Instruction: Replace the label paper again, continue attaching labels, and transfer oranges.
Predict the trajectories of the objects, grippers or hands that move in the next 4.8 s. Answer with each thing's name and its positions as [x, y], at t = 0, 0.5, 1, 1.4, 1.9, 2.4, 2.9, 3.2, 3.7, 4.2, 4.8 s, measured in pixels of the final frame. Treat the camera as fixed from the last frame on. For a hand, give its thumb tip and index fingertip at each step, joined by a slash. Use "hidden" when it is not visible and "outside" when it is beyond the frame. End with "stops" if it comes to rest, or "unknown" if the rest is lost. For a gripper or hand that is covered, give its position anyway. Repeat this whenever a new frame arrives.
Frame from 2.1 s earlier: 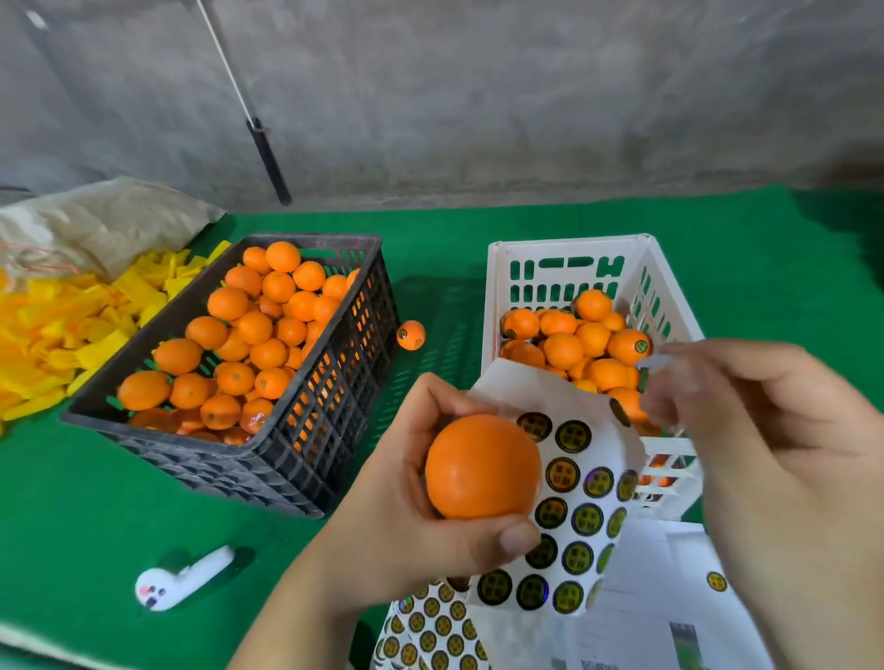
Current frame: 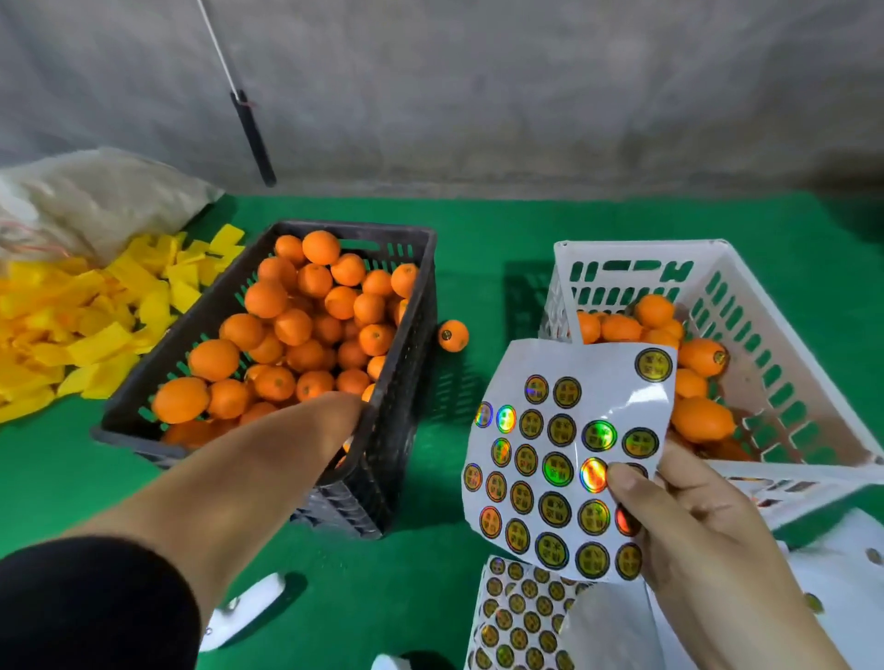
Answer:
sheet of round holographic stickers: hidden [572, 469] [587, 468] [601, 469] [575, 514] [603, 548] [593, 512] [586, 525] [591, 530] [571, 538] [539, 595]
orange: hidden hidden hidden [462, 459] [528, 541] [547, 568] [556, 561] [557, 532] [661, 498] hidden hidden

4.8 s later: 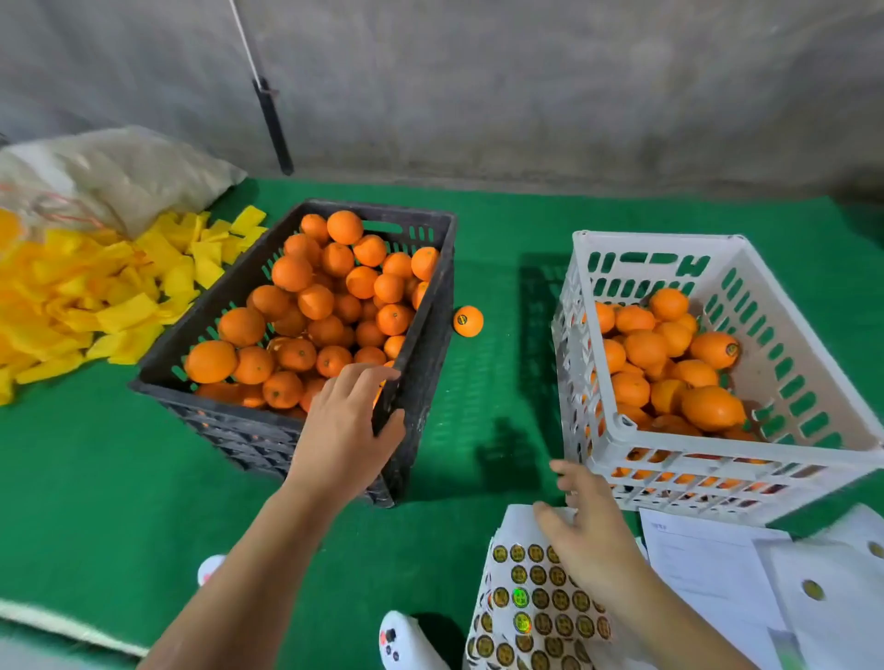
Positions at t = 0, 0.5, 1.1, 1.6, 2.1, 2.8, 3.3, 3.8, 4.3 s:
sheet of round holographic stickers: [539, 587] [539, 587] [539, 587] [539, 587] [539, 587] [558, 591] [605, 557] [684, 490] [669, 461]
black plastic crate of oranges: [315, 343] [318, 344] [372, 345] [434, 355] [435, 353] [443, 350] stops
left hand: [400, 413]/[395, 376] [367, 458]/[328, 440] [469, 443]/[427, 442] [537, 463]/[503, 457] [562, 464]/[545, 438] [599, 656]/[553, 543] [637, 607]/[617, 547] [522, 376]/[524, 370] [402, 406]/[431, 384]
right hand: [533, 505]/[545, 460] [373, 442]/[387, 400] [468, 438]/[484, 400] [537, 452]/[563, 420] [560, 459]/[539, 418] [610, 616]/[630, 546] [629, 601]/[621, 605] [767, 540]/[745, 481] [774, 499]/[748, 445]

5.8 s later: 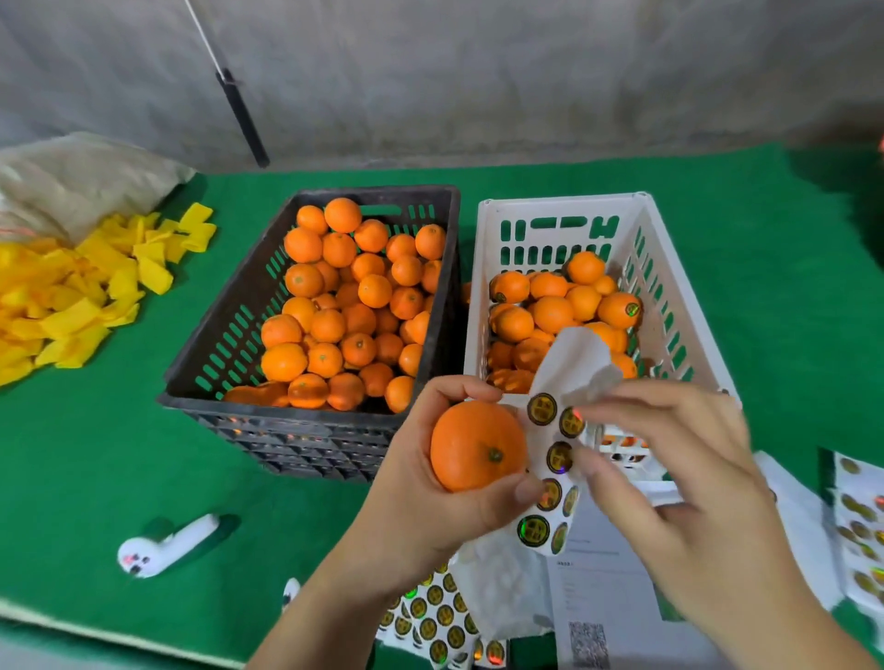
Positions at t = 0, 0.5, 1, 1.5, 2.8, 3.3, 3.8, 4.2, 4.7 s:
sheet of round holographic stickers: [555, 435] [586, 557] [596, 553] [569, 542] [503, 432] [527, 395] [547, 390] [563, 397] [546, 484]
orange: [478, 448] [513, 493] [512, 490] [517, 504] hidden hidden hidden hidden hidden
orange: hidden hidden hidden hidden hidden hidden [404, 352] [449, 397] [487, 449]
left hand: [543, 480]/[493, 393] [567, 547]/[533, 424] [576, 548]/[532, 418] [556, 555]/[543, 455] [386, 352]/[398, 331] [390, 427]/[419, 384] [425, 360]/[403, 346] [457, 372]/[483, 371] [541, 495]/[507, 397]
right hand: [580, 457]/[577, 406] [587, 473]/[582, 479] [615, 454]/[604, 465] [541, 533]/[500, 478] [547, 412]/[534, 378] [578, 389]/[569, 354] [598, 386]/[581, 349] [613, 396]/[594, 360] [573, 439]/[569, 398]

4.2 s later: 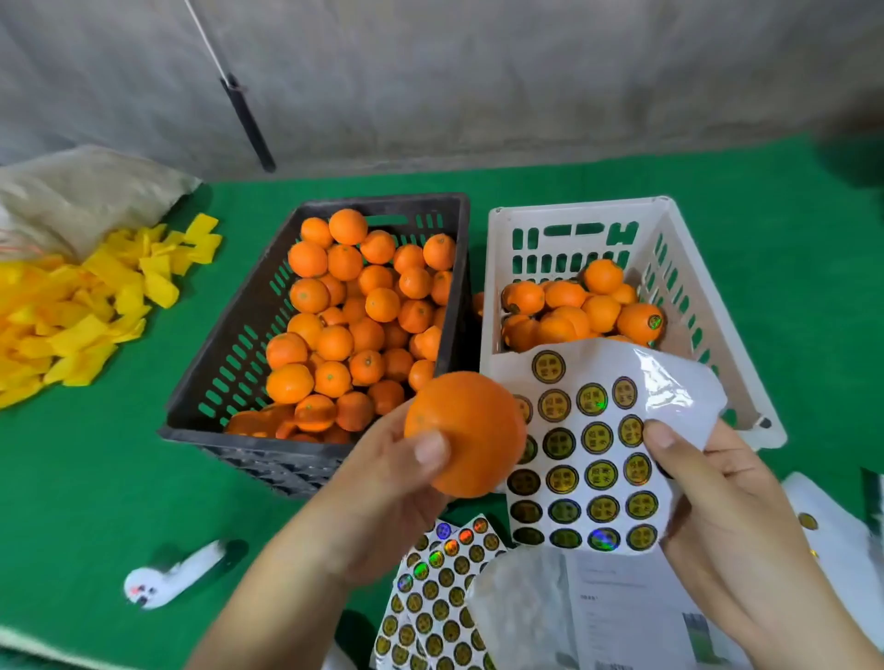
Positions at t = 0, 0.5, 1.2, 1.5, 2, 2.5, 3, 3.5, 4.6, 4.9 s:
sheet of round holographic stickers: [594, 442] [582, 556] [591, 645] [593, 631] [576, 604] [539, 465] [554, 393] [570, 398] [590, 635] [606, 654]
orange: [466, 434] [503, 474] [531, 480] [529, 473] [505, 540] [598, 276] stops
orange: hidden hidden hidden hidden hidden hidden hidden [366, 334] [503, 523] [519, 542]
left hand: [479, 434]/[503, 413] [582, 584]/[533, 445] [621, 608]/[573, 473] [589, 561]/[565, 458] [518, 484]/[570, 505] [467, 432]/[466, 459] [386, 385]/[410, 362] [386, 381]/[365, 352] [554, 621]/[502, 450] [567, 665]/[521, 469]
right hand: [650, 437]/[626, 394] [612, 502]/[605, 451] [627, 543]/[598, 509] [577, 593]/[561, 480] [508, 662]/[495, 523] [593, 413]/[594, 333] [603, 416]/[593, 389] [624, 422]/[613, 398] [574, 550]/[556, 500] [589, 540]/[570, 530]

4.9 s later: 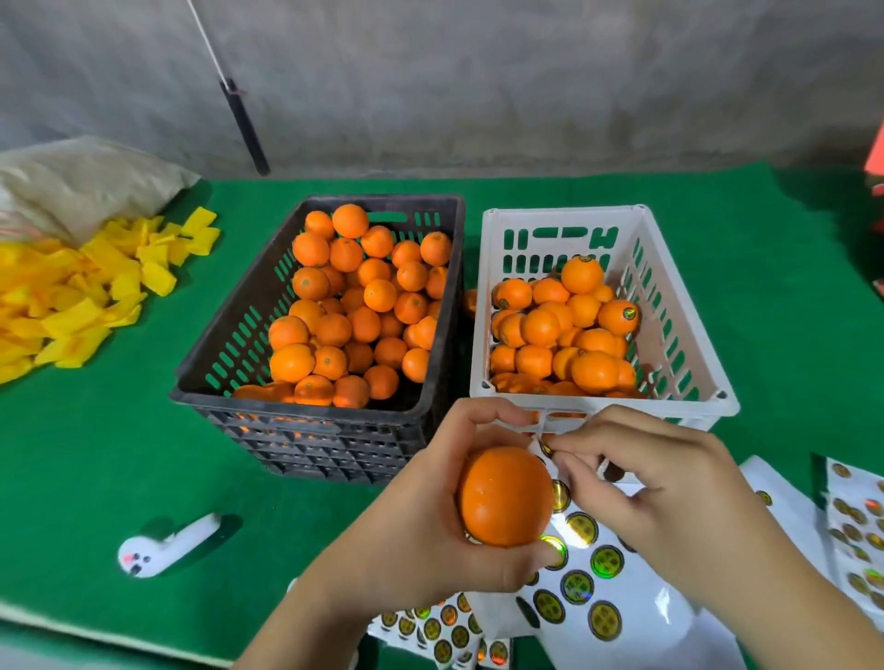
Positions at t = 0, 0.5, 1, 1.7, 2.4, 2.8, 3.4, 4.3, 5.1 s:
sheet of round holographic stickers: [580, 546] [606, 562] [577, 600] [541, 445] [534, 394] [547, 371] [579, 475] [578, 542] [590, 468]
orange: [506, 496] [517, 496] [502, 489] [611, 294] [588, 310] stops
orange: hidden hidden hidden hidden [297, 333] [350, 313] [482, 480] [495, 482] [488, 476]
left hand: [548, 551]/[513, 403] [567, 566]/[527, 406] [557, 541]/[545, 443] [501, 419]/[478, 415] [313, 375]/[305, 343] [371, 300]/[368, 292] [531, 446]/[519, 468] [553, 479]/[542, 454] [548, 502]/[490, 413]
right hand: [568, 464]/[553, 457] [609, 423]/[610, 446] [548, 507]/[507, 443] [594, 335]/[638, 269] [559, 406]/[546, 380] [576, 386]/[560, 365] [567, 447]/[563, 396] [569, 481]/[563, 468] [640, 420]/[622, 420]

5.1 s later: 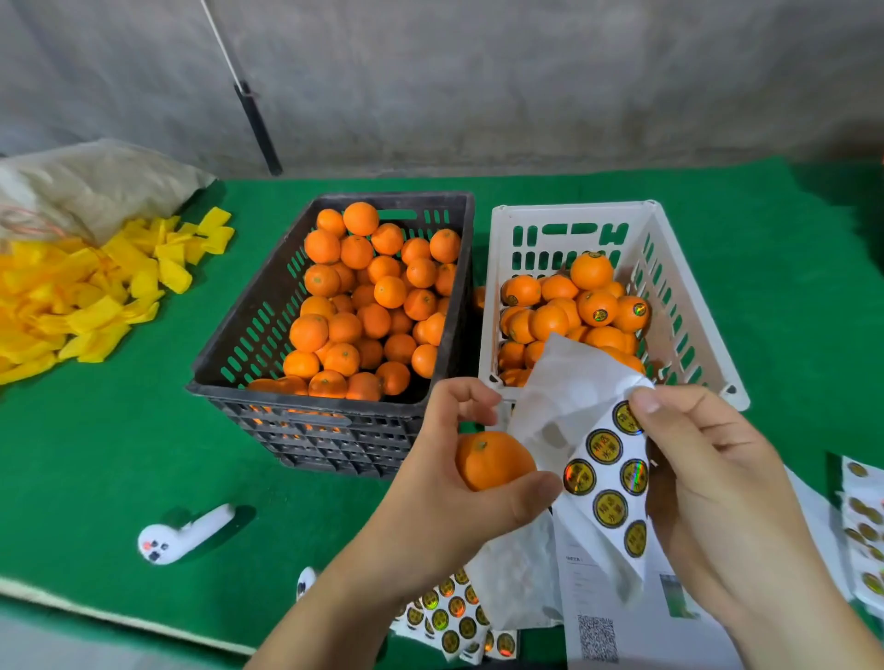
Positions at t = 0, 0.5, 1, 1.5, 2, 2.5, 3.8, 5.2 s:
sheet of round holographic stickers: [594, 456] [568, 456] [565, 424] [536, 398] [490, 392] [485, 367] [592, 345] [581, 471]
orange: [495, 464] [510, 458] [503, 488] [516, 473] [517, 455] [623, 321] stops
left hand: [552, 488]/[496, 403] [545, 441]/[537, 409] [554, 497]/[550, 429] [511, 411]/[558, 434] [498, 409]/[551, 419] [435, 352]/[463, 349] [425, 362]/[437, 328] [539, 489]/[505, 412]
right hand: [644, 408]/[626, 409] [602, 412]/[594, 422] [634, 418]/[620, 426] [537, 454]/[525, 437] [502, 516]/[514, 427] [572, 355]/[558, 356] [623, 379]/[617, 343] [555, 453]/[544, 404]

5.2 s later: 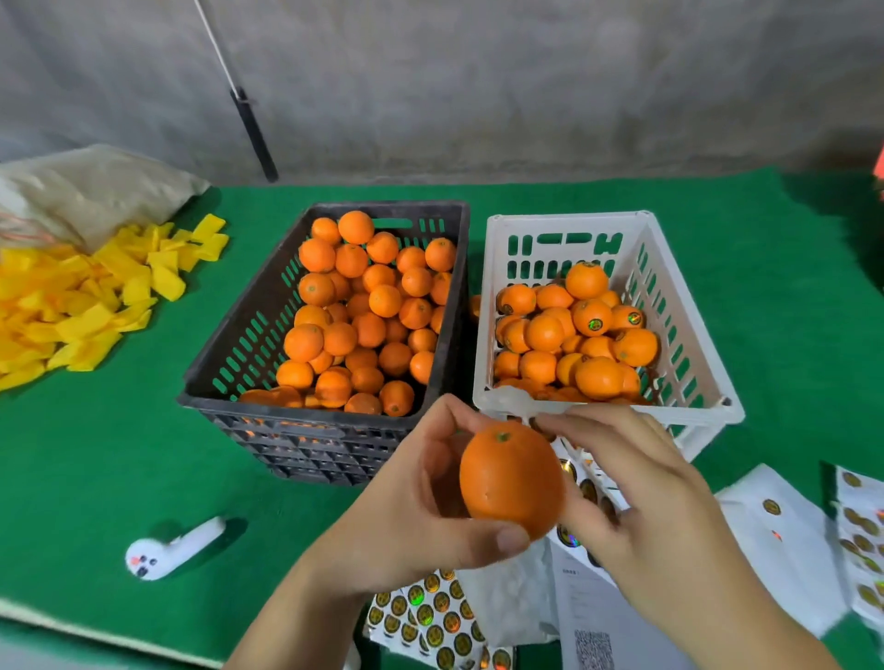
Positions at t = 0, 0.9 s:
sheet of round holographic stickers: [577, 490] [599, 547]
orange: [512, 479] [530, 489]
left hand: [534, 510]/[500, 429] [543, 531]/[513, 446]
right hand: [551, 471]/[540, 420] [613, 450]/[589, 436]

